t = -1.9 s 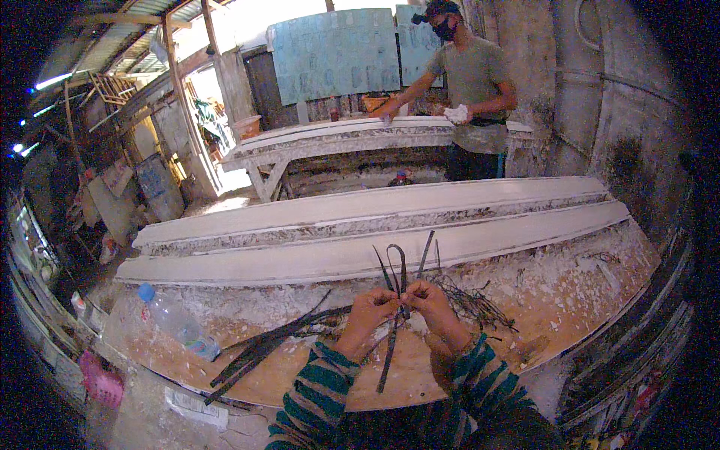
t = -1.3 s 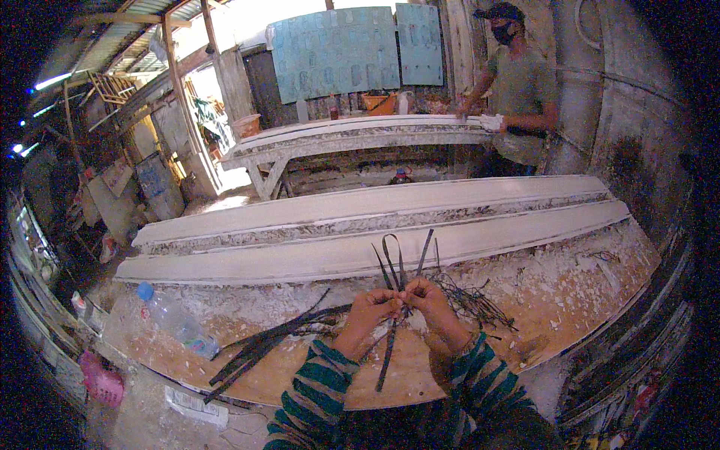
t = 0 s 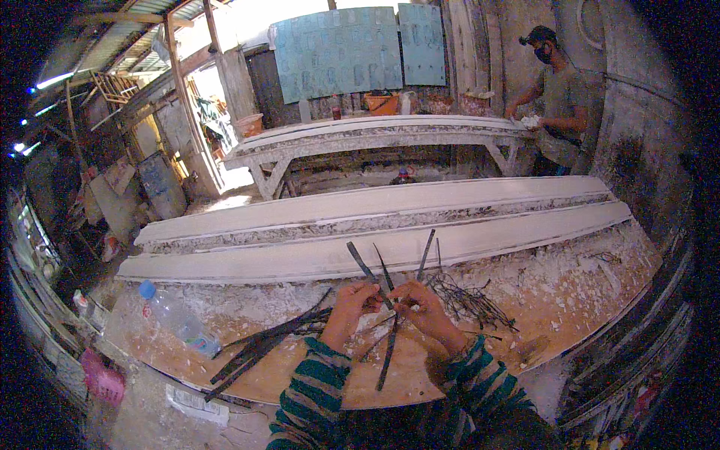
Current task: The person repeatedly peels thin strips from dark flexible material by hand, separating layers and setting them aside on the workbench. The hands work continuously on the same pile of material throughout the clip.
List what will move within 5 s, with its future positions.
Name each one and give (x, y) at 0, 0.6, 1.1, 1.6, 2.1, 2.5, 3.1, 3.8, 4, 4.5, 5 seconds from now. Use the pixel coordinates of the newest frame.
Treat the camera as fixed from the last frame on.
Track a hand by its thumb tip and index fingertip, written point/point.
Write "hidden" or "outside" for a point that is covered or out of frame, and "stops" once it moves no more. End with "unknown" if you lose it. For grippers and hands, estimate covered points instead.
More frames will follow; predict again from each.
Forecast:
left hand: (375, 286)/(378, 293) (378, 287)/(381, 295) (383, 287)/(386, 294) (391, 296)/(397, 295) (392, 293)/(395, 295) (389, 288)/(388, 292) (394, 294)/(388, 297) (392, 292)/(390, 294) (389, 290)/(389, 293) (389, 291)/(386, 295) (395, 300)/(391, 300)
right hand: (396, 308)/(391, 297) (396, 313)/(389, 302) (401, 299)/(399, 294) (401, 300)/(398, 294) (402, 298)/(401, 294) (401, 301)/(398, 293) (399, 301)/(399, 294) (403, 294)/(402, 291) (402, 296)/(399, 294) (397, 297)/(394, 298) (404, 292)/(401, 296)

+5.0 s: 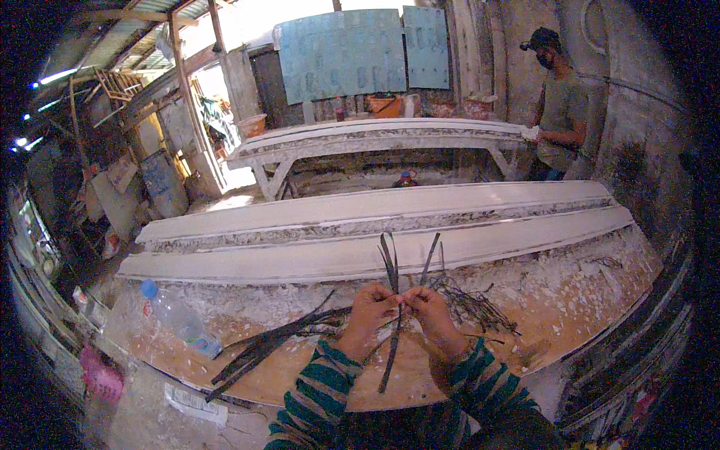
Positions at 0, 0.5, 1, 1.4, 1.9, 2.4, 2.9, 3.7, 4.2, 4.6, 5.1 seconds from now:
thin dark flexible strip: (395, 285) (400, 284) (404, 279) (413, 285) (405, 296) (404, 306) (403, 302) (401, 302) (410, 311) (408, 311) (404, 308)
left hand: (398, 303)/(394, 303) (397, 298)/(397, 299) (396, 297)/(396, 300) (397, 298)/(397, 298) (399, 299)/(393, 285) (402, 303)/(396, 293) (402, 299)/(389, 281) (398, 300)/(391, 280) (399, 298)/(398, 295) stops

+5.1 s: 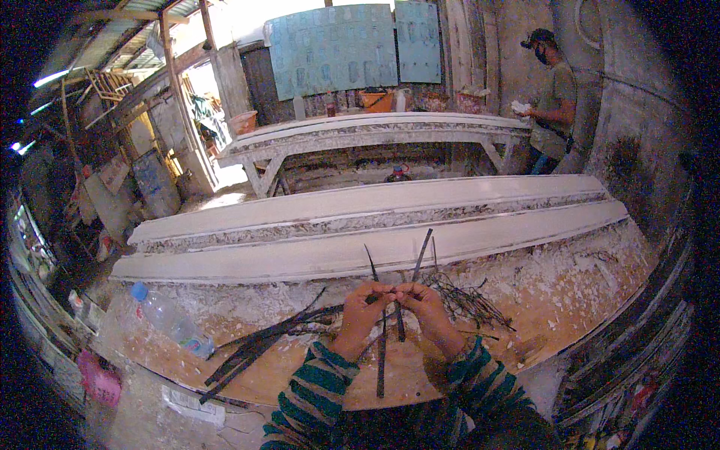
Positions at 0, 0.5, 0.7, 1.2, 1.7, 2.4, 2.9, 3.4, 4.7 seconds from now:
left hand: (393, 296)/(392, 290) (391, 296)/(392, 294) (389, 297)/(391, 295) (390, 300)/(386, 298) (387, 299)/(381, 296) (388, 295)/(387, 289) (387, 303)/(388, 298) (386, 305)/(387, 298) (391, 306)/(386, 309)
right hand: (399, 295)/(397, 293) (397, 296)/(398, 291) (396, 298)/(397, 293) (392, 303)/(393, 296) (394, 303)/(392, 296) (391, 302)/(391, 290) (392, 298)/(394, 282) (392, 298)/(393, 284) (397, 298)/(397, 310)

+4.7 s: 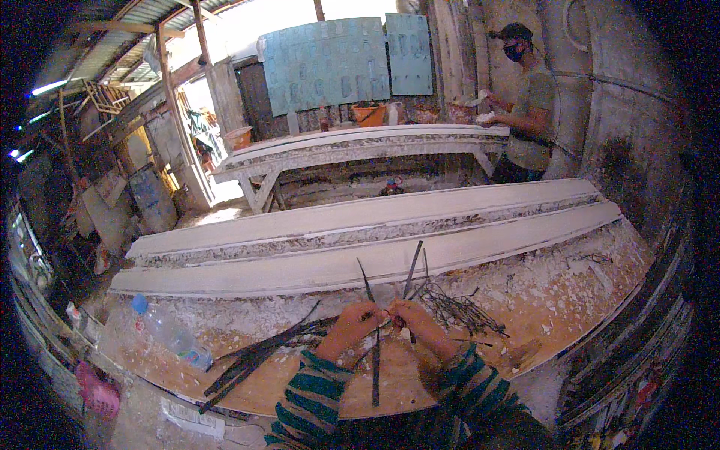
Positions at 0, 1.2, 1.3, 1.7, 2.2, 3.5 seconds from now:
thin dark flexible strip: (394, 317) (394, 309) (387, 305) (388, 300) (381, 292) (377, 303)
left hand: (384, 317)/(379, 320) (397, 319)/(395, 295) (395, 319)/(394, 297) (382, 309)/(383, 304) (363, 297)/(360, 297) (354, 294)/(352, 296)
right hand: (389, 309)/(390, 320) (397, 298)/(396, 297) (399, 296)/(400, 295) (402, 294)/(403, 293) (412, 292)/(409, 286) (397, 310)/(394, 307)

